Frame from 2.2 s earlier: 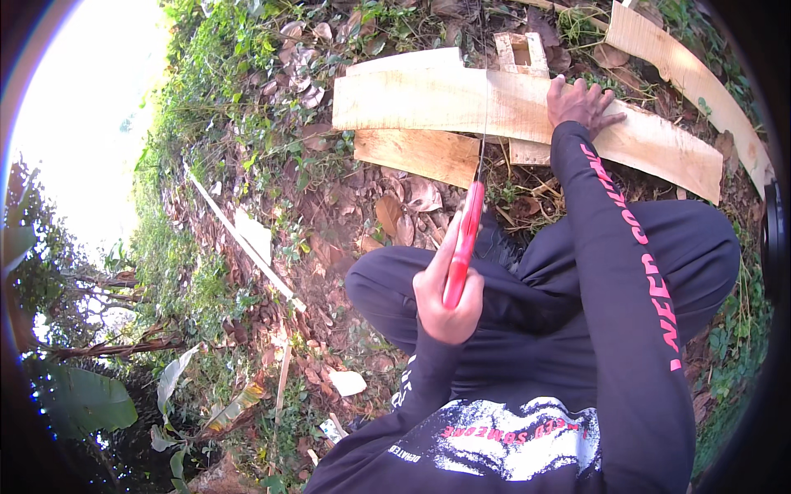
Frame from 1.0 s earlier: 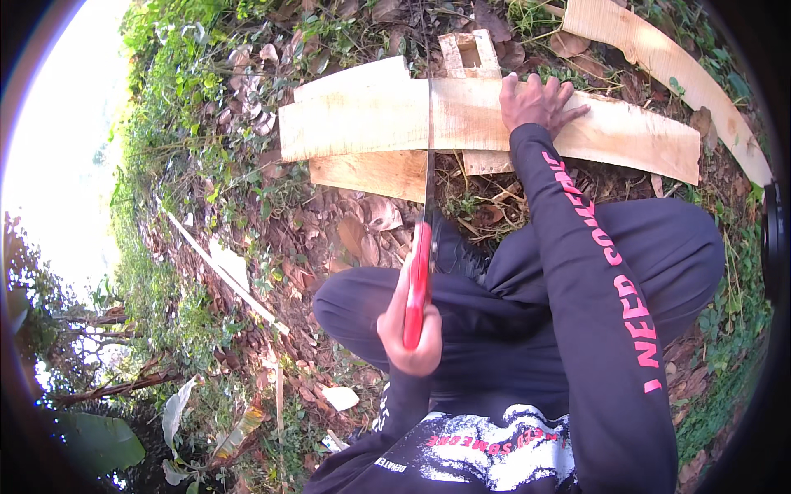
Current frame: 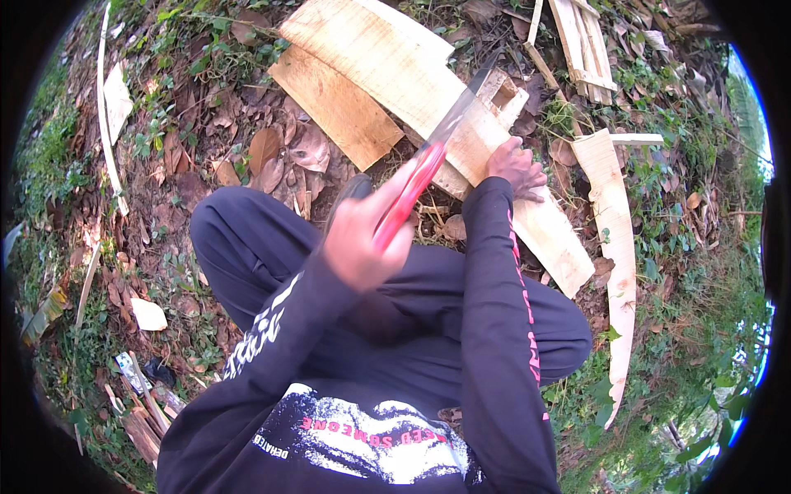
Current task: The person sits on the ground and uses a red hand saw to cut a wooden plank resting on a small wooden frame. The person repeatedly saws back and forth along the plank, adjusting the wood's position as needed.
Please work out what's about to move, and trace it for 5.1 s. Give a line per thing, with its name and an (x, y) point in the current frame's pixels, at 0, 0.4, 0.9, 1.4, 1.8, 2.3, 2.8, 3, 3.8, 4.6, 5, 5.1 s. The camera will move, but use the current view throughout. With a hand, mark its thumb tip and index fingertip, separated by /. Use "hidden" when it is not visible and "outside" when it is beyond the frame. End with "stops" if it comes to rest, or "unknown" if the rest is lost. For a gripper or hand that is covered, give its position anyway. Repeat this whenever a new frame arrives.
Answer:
red-handled hand saw: (433, 153) (431, 159) (448, 133) (442, 146) (441, 129) (412, 179) (401, 206) (443, 137) (460, 107) (447, 123) (427, 145) (458, 100)
left hand: (401, 224)/(414, 161) (396, 231)/(411, 168) (420, 194)/(433, 142) (405, 212)/(421, 157) (399, 194)/(416, 141) (376, 239)/(395, 178) (366, 266)/(385, 204) (400, 205)/(417, 149) (416, 168)/(434, 120) (409, 179)/(424, 131) (391, 197)/(412, 147) (422, 151)/(434, 109)

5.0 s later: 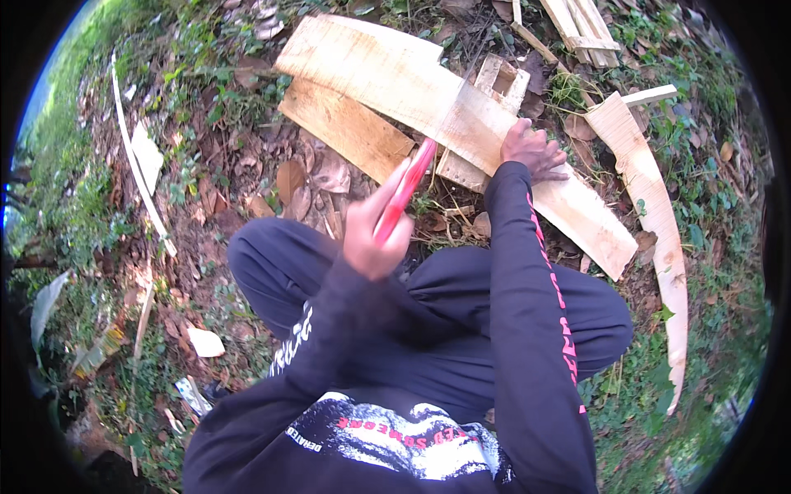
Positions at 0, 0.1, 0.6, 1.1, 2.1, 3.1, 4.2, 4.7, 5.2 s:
red-handled hand saw: (426, 151) (446, 100) (444, 132) (415, 188) (418, 207) (426, 206) (406, 202) stops
long wide wooden plank: (477, 126) (474, 126) (485, 124) (480, 121) hidden hidden (499, 144) stops
left hand: (402, 207)/(412, 156) (424, 158)/(426, 115) (430, 195)/(432, 139) (388, 259)/(395, 197) (397, 271)/(399, 226) (412, 271)/(406, 221) (393, 263)/(392, 209) stops

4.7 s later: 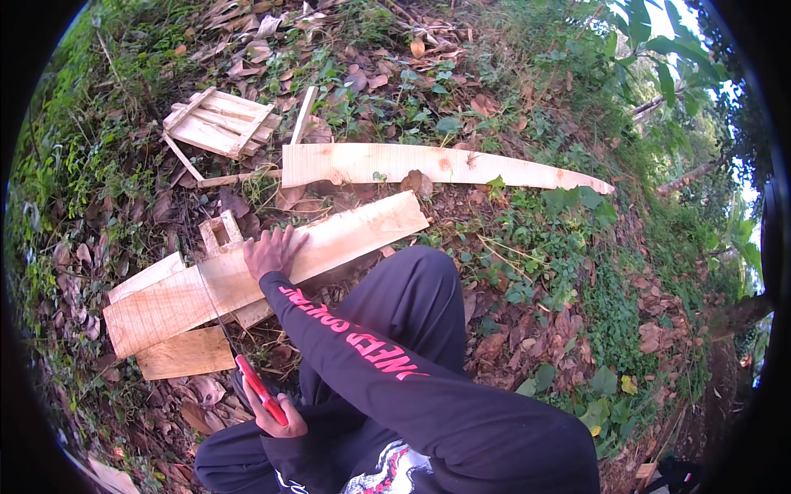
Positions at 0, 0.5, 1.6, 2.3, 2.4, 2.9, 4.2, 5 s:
red-handled hand saw: (242, 363) (242, 363) (237, 387) (232, 355) (236, 372) (242, 374) (219, 367) (241, 383)
long wide wooden plank: (260, 267) (258, 268) (249, 272) (249, 269) (248, 269) (248, 259) (252, 266) (257, 289)
left hand: (280, 402)/(243, 375) (279, 404)/(242, 376) (272, 436)/(236, 407) (256, 391)/(222, 360) (264, 410)/(226, 378) (278, 420)/(238, 386) (251, 422)/(220, 394) (271, 431)/(239, 401)
right hand: (253, 239)/(269, 235) (253, 240)/(269, 236) (259, 237)/(275, 236) (260, 234)/(276, 232) (260, 234)/(276, 232) (264, 225)/(282, 221) (246, 243)/(258, 239) (242, 265)/(258, 257)

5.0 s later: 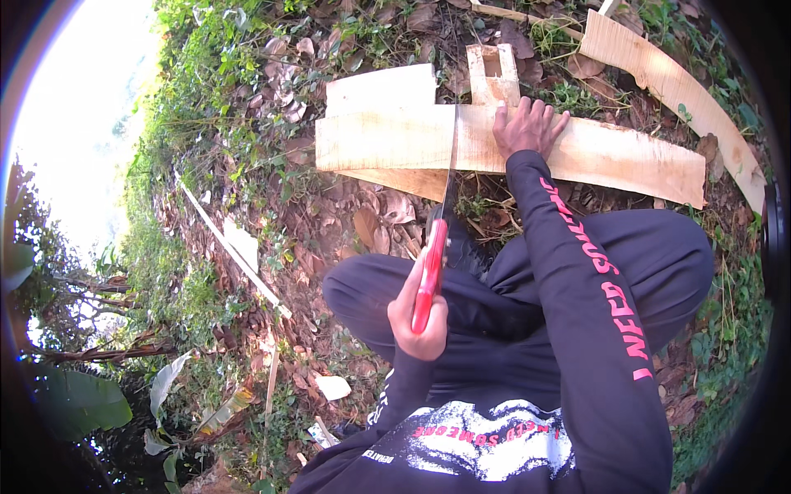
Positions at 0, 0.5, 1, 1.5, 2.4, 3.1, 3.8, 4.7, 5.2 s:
red-handled hand saw: (440, 227) (444, 183) (451, 166) (455, 211) (447, 238) (446, 165) (455, 171) (449, 157) (451, 215)
long wide wooden plank: (509, 140) (508, 141) (509, 136) (503, 129) (505, 129) (512, 132) (511, 130) (509, 122) (511, 123)
left hand: (433, 292)/(424, 244) (439, 260)/(430, 213) (451, 242)/(438, 198) (456, 294)/(444, 236) (444, 297)/(432, 245) (440, 236)/(432, 194) (451, 251)/(440, 200) (463, 225)/(442, 180) (450, 287)/(437, 232)
right hand: (505, 107)/(525, 108) (504, 106)/(524, 106) (509, 102)/(526, 103) (516, 95)/(534, 99) (514, 97)/(535, 101) (506, 100)/(525, 102) (507, 96)/(527, 96) (516, 96)/(535, 96) (517, 96)/(535, 96)

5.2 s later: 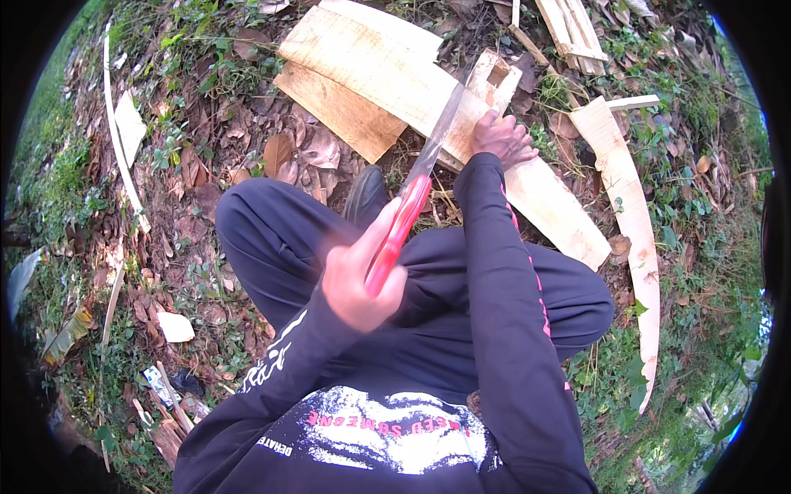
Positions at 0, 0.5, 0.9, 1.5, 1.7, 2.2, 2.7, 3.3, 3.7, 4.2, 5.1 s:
red-handled hand saw: (420, 185) (398, 211) (395, 217) (435, 127) (394, 209) (417, 154) (428, 141) (391, 209) (408, 187) (370, 205) (415, 172)
long wide wooden plank: (470, 128) (465, 129) (462, 127) (466, 122) (461, 125) (463, 129) (469, 137) (470, 138) (478, 131) (462, 149) (466, 150)
left hand: (387, 259)/(398, 196) (369, 281)/(385, 215) (372, 279)/(383, 217) (415, 200)/(419, 145) (370, 277)/(383, 210) (380, 223)/(389, 164) (381, 225)/(392, 172) (353, 297)/(363, 224) (351, 287)/(365, 211) (337, 287)/(342, 227) (365, 260)/(371, 202)
right hand: (492, 111)/(505, 119) (493, 110)/(506, 120) (489, 111)/(503, 121) (495, 110)/(508, 119) (493, 111)/(507, 122) (487, 110)/(501, 120) (485, 109)/(496, 121) (484, 105)/(496, 117) (491, 100)/(503, 110) (471, 117)/(505, 117) (473, 114)/(508, 116)

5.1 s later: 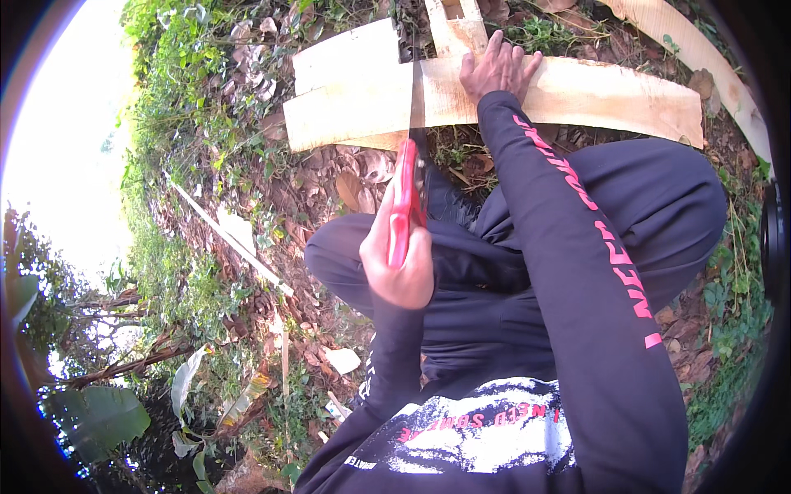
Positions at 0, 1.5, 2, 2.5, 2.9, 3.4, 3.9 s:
red-handled hand saw: (409, 152) (398, 141) (405, 186) (390, 219) (395, 210) (403, 155) (407, 191)
left hand: (405, 249)/(389, 198) (400, 233)/(386, 181) (400, 261)/(389, 211) (390, 278)/(381, 227) (391, 271)/(382, 224) (401, 249)/(388, 199) (406, 269)/(391, 216)

